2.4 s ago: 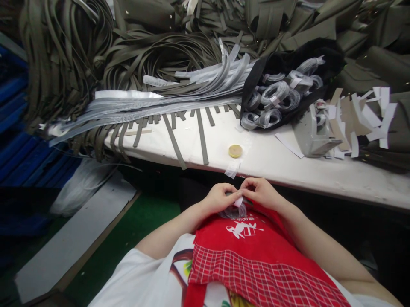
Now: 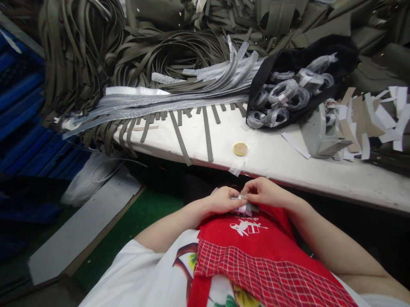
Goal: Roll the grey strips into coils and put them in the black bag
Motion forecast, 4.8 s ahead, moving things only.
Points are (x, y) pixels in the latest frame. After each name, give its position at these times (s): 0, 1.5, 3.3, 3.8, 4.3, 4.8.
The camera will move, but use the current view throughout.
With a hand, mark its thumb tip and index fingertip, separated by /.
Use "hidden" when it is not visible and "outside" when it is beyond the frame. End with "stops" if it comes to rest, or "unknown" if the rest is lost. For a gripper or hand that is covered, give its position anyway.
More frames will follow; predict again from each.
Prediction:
grey strip in clear wrap: (244, 206) (259, 183) (275, 56) stops
grey strip in clear wrap: hidden hidden hidden hidden (177, 129) (213, 179)
white paper band: (243, 206) (265, 183) hidden hidden hidden hidden
left hand: (248, 205)/(243, 208) (273, 183)/(269, 182) (216, 139)/(214, 132) (202, 104)/(198, 99) (204, 123)/(203, 124) (197, 179)/(198, 180)
right hand: (244, 198)/(243, 200) (342, 153)/(335, 161) (269, 151)/(267, 144) unknown

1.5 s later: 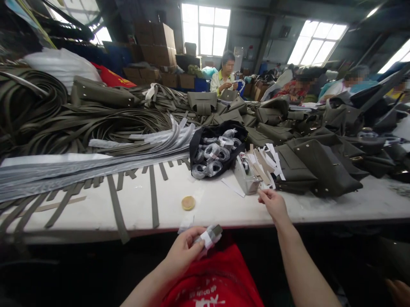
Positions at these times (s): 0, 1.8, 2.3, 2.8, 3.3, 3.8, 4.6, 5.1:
grey strip in clear wrap: (208, 239) (200, 131) stops
grey strip in clear wrap: hidden hidden hidden (112, 199) (159, 254) (183, 230) (167, 239) (182, 250)
left hand: (211, 239)/(213, 237) (161, 200)/(159, 192) (149, 165)/(145, 161) (147, 186)/(147, 187) (141, 261)/(143, 261) (146, 249)/(142, 240) (157, 226)/(174, 223) (142, 275)/(149, 264)
right hand: (256, 191)/(257, 196) (205, 204)/(204, 197) unknown

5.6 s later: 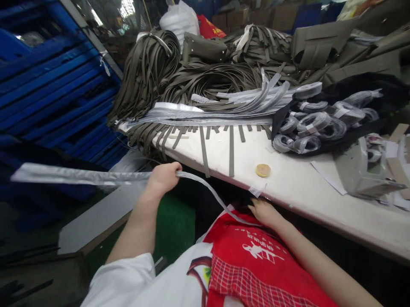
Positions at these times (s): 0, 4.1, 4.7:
grey strip in clear wrap: (189, 177) (262, 184) (256, 188)
left hand: (178, 175)/(180, 173) (270, 200)/(254, 196) (253, 163)/(273, 193)

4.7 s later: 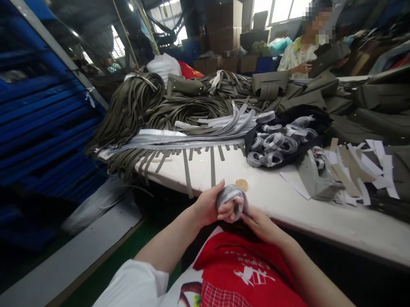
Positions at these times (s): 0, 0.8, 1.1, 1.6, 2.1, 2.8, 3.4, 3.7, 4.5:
grey strip in clear wrap: (231, 203) (229, 204) (221, 173) (241, 203) (238, 223) (242, 230) (241, 241) (242, 240) (244, 239)
white paper band: (295, 184) (295, 184) (295, 184) (295, 184) (295, 184) (295, 184) (292, 177) (291, 179) (275, 191)
left hand: (225, 180)/(242, 205) (224, 180)/(230, 206) (210, 160)/(225, 164) (252, 216)/(240, 213) (242, 203)/(243, 231) (244, 208)/(247, 213) (244, 219)/(246, 227) stops
right hand: (238, 215)/(231, 215) (258, 204)/(252, 215) (243, 220)/(238, 221) (259, 219)/(264, 226) (248, 220)/(243, 214) (243, 222)/(241, 222) (298, 186)/(298, 187) (297, 188)/(298, 188) (283, 199)/(283, 199)

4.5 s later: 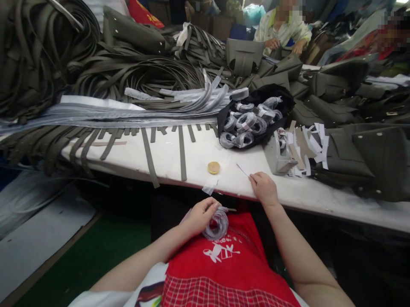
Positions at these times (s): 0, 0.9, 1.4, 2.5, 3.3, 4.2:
white paper band: (244, 171) (246, 170) (245, 170) (244, 170) (255, 164) (227, 225)
right hand: (251, 178)/(250, 178) (252, 175)/(253, 179) (251, 176)/(251, 177) (250, 176)/(252, 178) (268, 170)/(266, 170) (233, 234)/(246, 244)

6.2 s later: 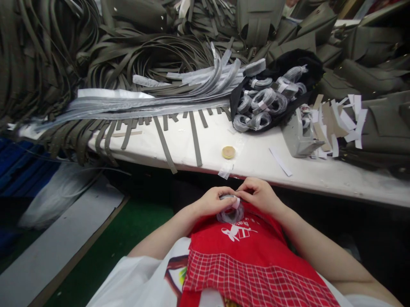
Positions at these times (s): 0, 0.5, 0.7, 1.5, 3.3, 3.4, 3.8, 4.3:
grey strip in clear wrap: (230, 210) (232, 210) (230, 211) (236, 210) (264, 192) (265, 192) hidden hidden
white paper band: (236, 203) (236, 198) (234, 199) (240, 198) (260, 189) (260, 189) hidden hidden
left hand: (236, 199)/(237, 201) (237, 198)/(233, 204) (237, 198)/(233, 203) (243, 199)/(237, 195) (266, 191)/(263, 185) (268, 192)/(264, 186) unknown
right hand: (236, 193)/(239, 195) (231, 197)/(233, 206) (231, 198)/(233, 203) (243, 195)/(239, 194) (341, 142)/(329, 140) (338, 139)/(324, 139) (321, 137)/(317, 139) (322, 163)/(315, 163)

